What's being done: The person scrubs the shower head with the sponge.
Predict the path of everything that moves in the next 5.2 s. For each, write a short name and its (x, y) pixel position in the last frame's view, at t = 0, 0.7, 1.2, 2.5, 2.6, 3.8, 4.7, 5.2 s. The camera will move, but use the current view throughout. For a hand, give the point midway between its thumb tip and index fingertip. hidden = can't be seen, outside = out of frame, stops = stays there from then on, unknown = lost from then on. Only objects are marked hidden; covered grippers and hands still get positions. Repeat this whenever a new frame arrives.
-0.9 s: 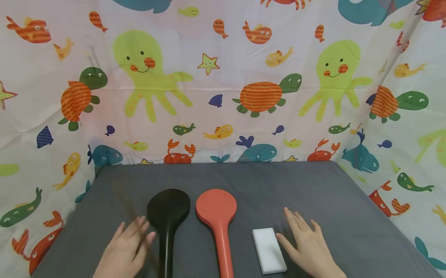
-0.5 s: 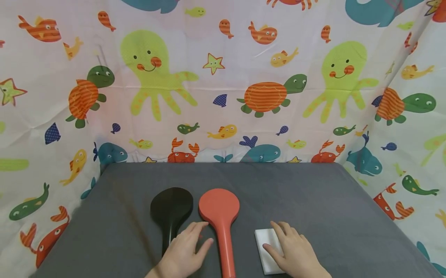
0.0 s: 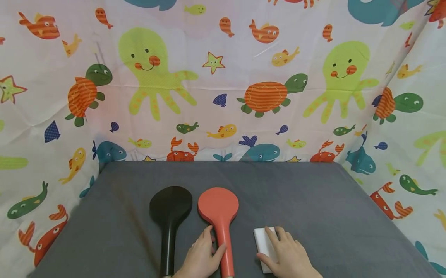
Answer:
coral red shower head: (220, 216) (219, 216) (227, 216) (242, 205) (247, 202) (237, 216) (221, 203) (241, 218)
white sponge: (266, 248) (265, 247) (260, 227) (221, 223) (225, 211) (255, 184) (232, 213) (263, 178)
left hand: (222, 234) (229, 240) (229, 246) (232, 249) (233, 251) (232, 246) (226, 239) (234, 246)
right hand: (261, 239) (261, 241) (258, 226) (228, 235) (231, 223) (259, 197) (238, 225) (266, 184)

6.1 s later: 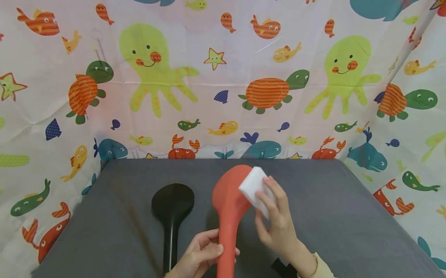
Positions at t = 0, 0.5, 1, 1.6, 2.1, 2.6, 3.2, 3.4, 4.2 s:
coral red shower head: (231, 208) (223, 203) (243, 214) (231, 206) (250, 221) (246, 216) (244, 216) (245, 214) (228, 225)
white sponge: (256, 189) (238, 210) (274, 177) (269, 194) (280, 177) (279, 179) (277, 186) (283, 186) (236, 207)
left hand: (231, 236) (228, 234) (234, 244) (228, 235) (232, 244) (225, 235) (224, 234) (223, 234) (220, 234)
right hand: (259, 200) (244, 220) (278, 179) (270, 193) (284, 176) (283, 181) (279, 186) (284, 183) (239, 223)

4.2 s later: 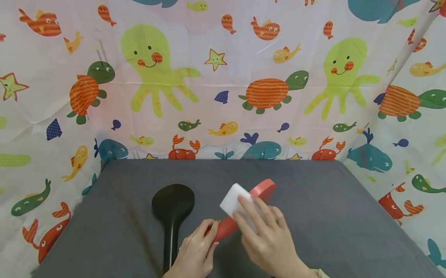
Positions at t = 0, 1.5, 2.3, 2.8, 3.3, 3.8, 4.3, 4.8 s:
coral red shower head: (230, 223) (239, 201) (234, 210) (222, 205) (230, 205) (232, 212) (225, 208) (230, 208)
white sponge: (238, 203) (279, 182) (244, 181) (233, 197) (252, 182) (235, 182) (236, 201) (252, 183)
left hand: (221, 232) (227, 225) (233, 234) (227, 229) (228, 231) (233, 239) (229, 231) (230, 232)
right hand: (241, 219) (279, 184) (244, 190) (238, 204) (251, 189) (238, 192) (239, 205) (251, 188)

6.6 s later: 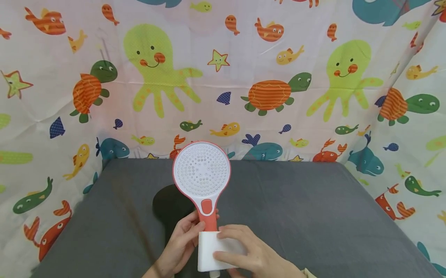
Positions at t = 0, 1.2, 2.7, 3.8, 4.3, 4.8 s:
coral red shower head: (204, 190) (214, 197) (199, 190) (202, 198) stops
white sponge: (217, 250) (234, 203) (212, 249) (215, 234) (218, 238) (221, 212)
left hand: (211, 214) (218, 223) (208, 211) (213, 222) (213, 218) (216, 222)
right hand: (221, 261) (232, 216) (216, 262) (220, 244) (221, 250) (223, 225)

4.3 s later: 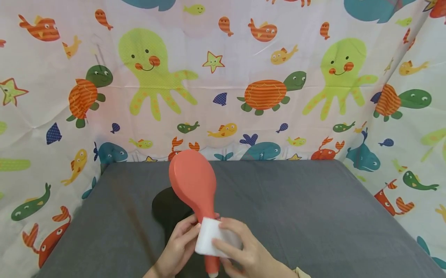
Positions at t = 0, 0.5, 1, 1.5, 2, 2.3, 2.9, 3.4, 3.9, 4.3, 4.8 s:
coral red shower head: (198, 195) (198, 197) (193, 196) (200, 197) (191, 191) (199, 197) (190, 192) (193, 192) (190, 189) (195, 195) (169, 188)
white sponge: (215, 237) (217, 211) (209, 259) (220, 203) (216, 252) (220, 206) (218, 232) (218, 225) (215, 232) (218, 220) (210, 245)
left hand: (210, 217) (213, 221) (206, 210) (214, 219) (201, 208) (209, 215) (201, 211) (203, 213) (199, 209) (203, 211) (181, 197)
right hand: (218, 248) (219, 224) (215, 271) (221, 216) (221, 259) (221, 218) (220, 237) (220, 228) (219, 231) (220, 219) (216, 253)

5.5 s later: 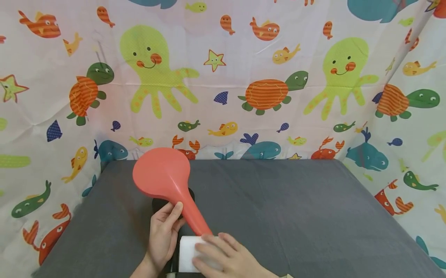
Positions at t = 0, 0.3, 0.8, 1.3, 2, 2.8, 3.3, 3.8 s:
coral red shower head: (173, 188) (174, 188) (191, 194) (218, 213) (221, 218) stops
white sponge: (194, 253) (218, 232) (231, 245) (261, 227) (260, 232) stops
left hand: (187, 199) (188, 199) (203, 209) (224, 226) (226, 226) (219, 229) (174, 226) (179, 236)
right hand: (202, 260) (216, 231) (232, 234) (258, 226) (257, 230) (261, 219) (257, 217) (251, 230)

